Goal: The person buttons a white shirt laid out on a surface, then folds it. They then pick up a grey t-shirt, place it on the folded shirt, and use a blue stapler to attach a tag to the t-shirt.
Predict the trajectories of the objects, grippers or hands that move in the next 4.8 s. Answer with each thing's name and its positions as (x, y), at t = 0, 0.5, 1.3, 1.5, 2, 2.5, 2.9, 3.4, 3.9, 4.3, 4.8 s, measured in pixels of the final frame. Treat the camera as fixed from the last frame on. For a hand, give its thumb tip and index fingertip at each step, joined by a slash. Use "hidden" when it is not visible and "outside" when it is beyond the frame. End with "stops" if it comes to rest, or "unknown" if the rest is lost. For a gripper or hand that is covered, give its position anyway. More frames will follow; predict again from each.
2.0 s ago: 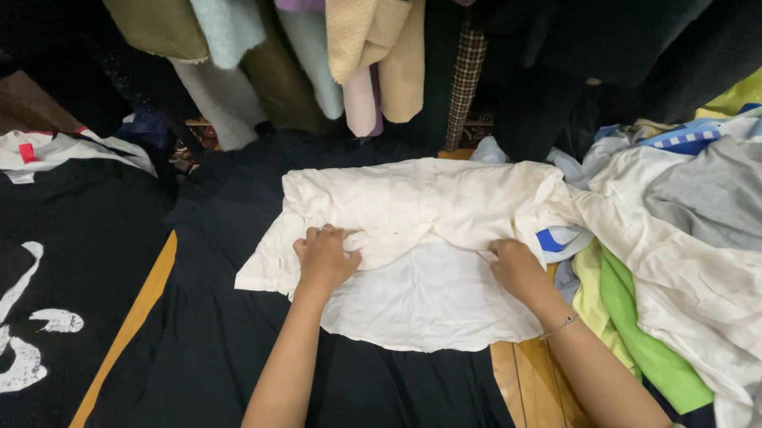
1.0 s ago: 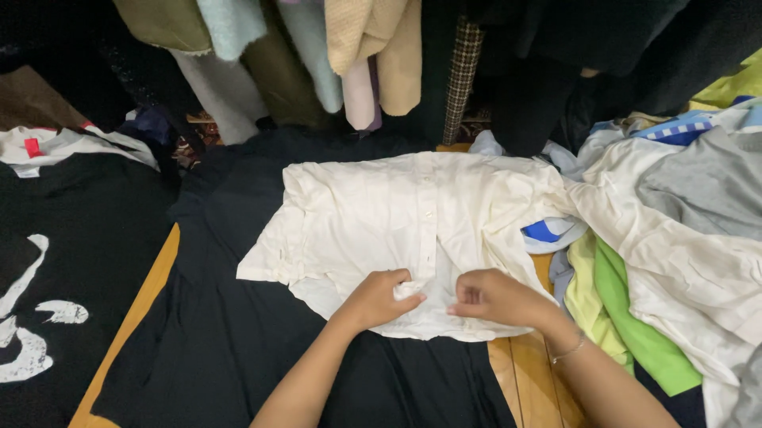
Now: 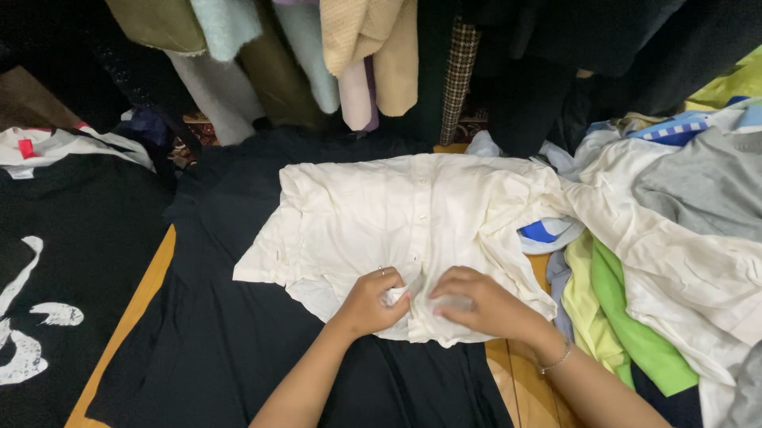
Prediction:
left hand: (411, 294)/(396, 298) (400, 281)/(389, 291) (420, 279)/(403, 267) (407, 268)/(405, 265) (410, 266)/(410, 261) (417, 267)/(416, 261) (412, 266)/(417, 258) (422, 265)/(419, 261) (422, 266)/(417, 261) (416, 264)/(415, 262) (421, 300)/(411, 293)
right hand: (437, 311)/(427, 302) (421, 322)/(424, 321) (429, 267)/(426, 258) (427, 267)/(425, 259) (426, 268)/(425, 264) (425, 267)/(420, 260) (422, 265)/(423, 255) (424, 261)/(425, 255) (424, 262)/(431, 251) (425, 259)/(444, 257) (428, 267)/(435, 260)

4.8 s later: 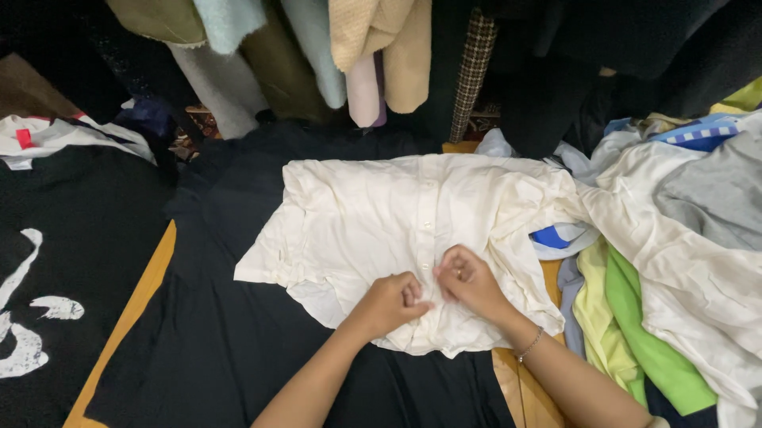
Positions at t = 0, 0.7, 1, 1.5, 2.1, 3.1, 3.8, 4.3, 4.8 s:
left hand: (428, 309)/(417, 300) (403, 293)/(410, 284) (407, 297)/(416, 283) (412, 296)/(419, 276) (414, 295)/(418, 267) (420, 292)/(422, 265) (339, 229)/(342, 222) (314, 195)/(311, 197) (259, 213)/(267, 196)
right hand: (435, 273)/(443, 266) (419, 318)/(413, 314) (417, 307)/(413, 305) (421, 296)/(418, 300) (420, 295)/(417, 297) (424, 284)/(422, 284) (496, 218)/(505, 210) (530, 193)/(545, 173) (597, 189)/(596, 188)

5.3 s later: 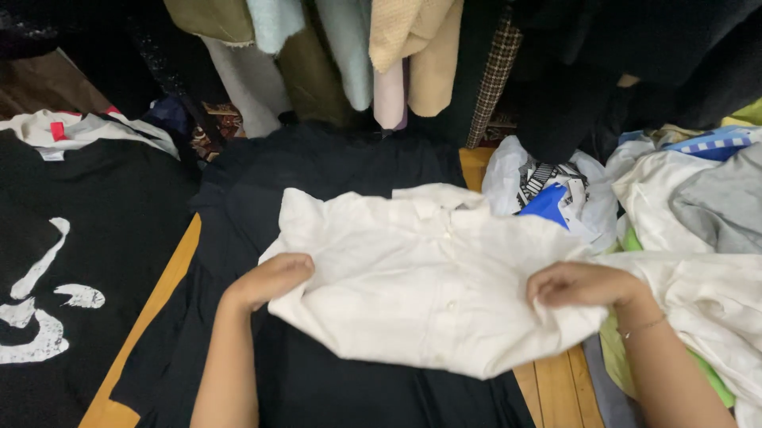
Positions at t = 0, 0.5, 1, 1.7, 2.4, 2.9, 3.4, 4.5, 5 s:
white button-up shirt: (443, 291) (438, 300) (435, 301) (397, 279) (367, 255) (366, 234) (376, 235) (370, 235) (368, 233)
left hand: (313, 267)/(303, 283) (355, 212)/(361, 211) (369, 222)/(363, 216) (267, 195)/(269, 192) (256, 170)/(259, 169) (279, 141)/(275, 134) (304, 143)/(295, 128) (270, 184)/(274, 189) (219, 163)/(230, 170)
right hand: (545, 301)/(537, 312) (491, 228)/(486, 216) (479, 235)/(488, 225) (417, 182)/(415, 173) (390, 146)/(393, 143) (379, 138)/(390, 134) (380, 141)/(400, 134) (335, 171)/(341, 157) (338, 174)/(342, 158)

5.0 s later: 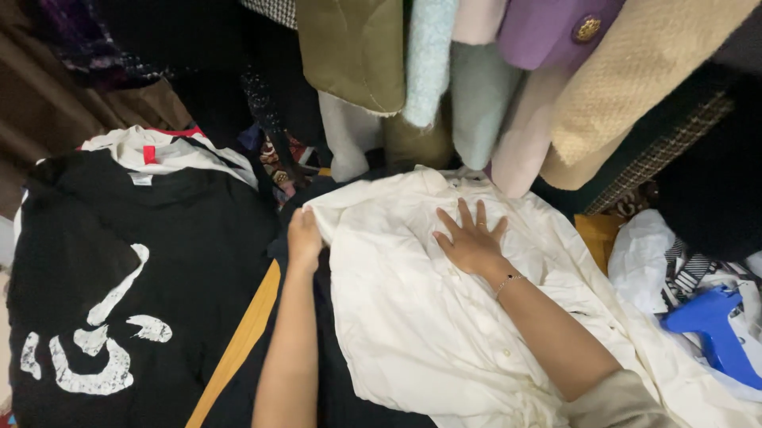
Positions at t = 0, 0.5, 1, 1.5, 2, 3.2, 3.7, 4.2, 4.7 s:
white button-up shirt: (462, 303) (462, 301) (463, 303) (461, 303) (464, 314) (470, 333) (462, 347) (444, 373) (439, 392)
left hand: (307, 207)/(315, 213) (310, 185)/(295, 166) (295, 240)/(285, 233) (290, 222)/(273, 200) (357, 292)/(330, 268) (358, 370)/(351, 314) (306, 374)/(317, 351) (238, 423)/(249, 397) outside
right hand: (438, 234)/(440, 212) (439, 232)/(441, 213) (437, 232)/(440, 213) (438, 233)/(440, 213) (479, 252)/(469, 238) (583, 409)/(589, 393) outside outside outside

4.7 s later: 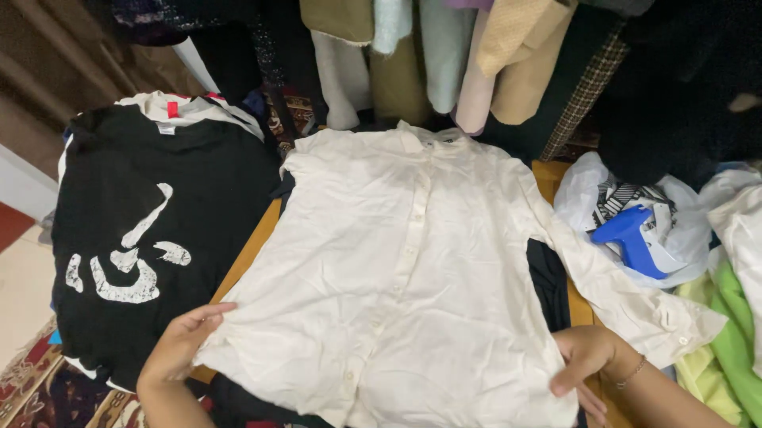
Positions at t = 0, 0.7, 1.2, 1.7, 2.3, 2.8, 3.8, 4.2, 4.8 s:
white button-up shirt: (402, 271) (410, 272) (408, 269) (410, 262) (410, 262) (414, 260) (414, 260) (413, 256) (405, 246)
left hand: (220, 316)/(235, 307) (444, 249)/(447, 249) (535, 310)/(521, 311) (534, 308)/(523, 309) (530, 309)/(519, 310) (532, 307)/(517, 310) (442, 209)/(436, 212) (448, 237)/(436, 218) (379, 213)/(375, 199)
right hand: (557, 395)/(575, 408) (534, 260)/(538, 233) (554, 238)/(565, 212) (577, 235)/(616, 201) (622, 212)/(635, 196) (682, 181)/(684, 189) (516, 198)/(505, 186) (526, 182)/(512, 166) (528, 162)/(520, 163)

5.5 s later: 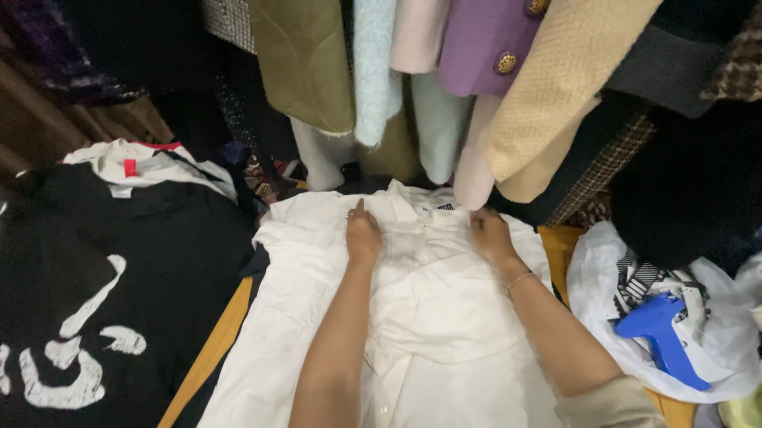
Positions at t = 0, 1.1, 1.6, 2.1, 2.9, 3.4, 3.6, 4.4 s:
left hand: (366, 212)/(362, 199) (388, 189)/(388, 193) (345, 204)/(346, 198) (345, 206)/(340, 190) (388, 265)/(391, 254) outside outside (235, 395)/(218, 413)
right hand: (473, 218)/(470, 217) (460, 214)/(463, 208) (444, 223)/(465, 206) (444, 224)/(455, 204) (466, 263)/(459, 248) (506, 343)/(514, 284) (546, 328)/(554, 299) outside

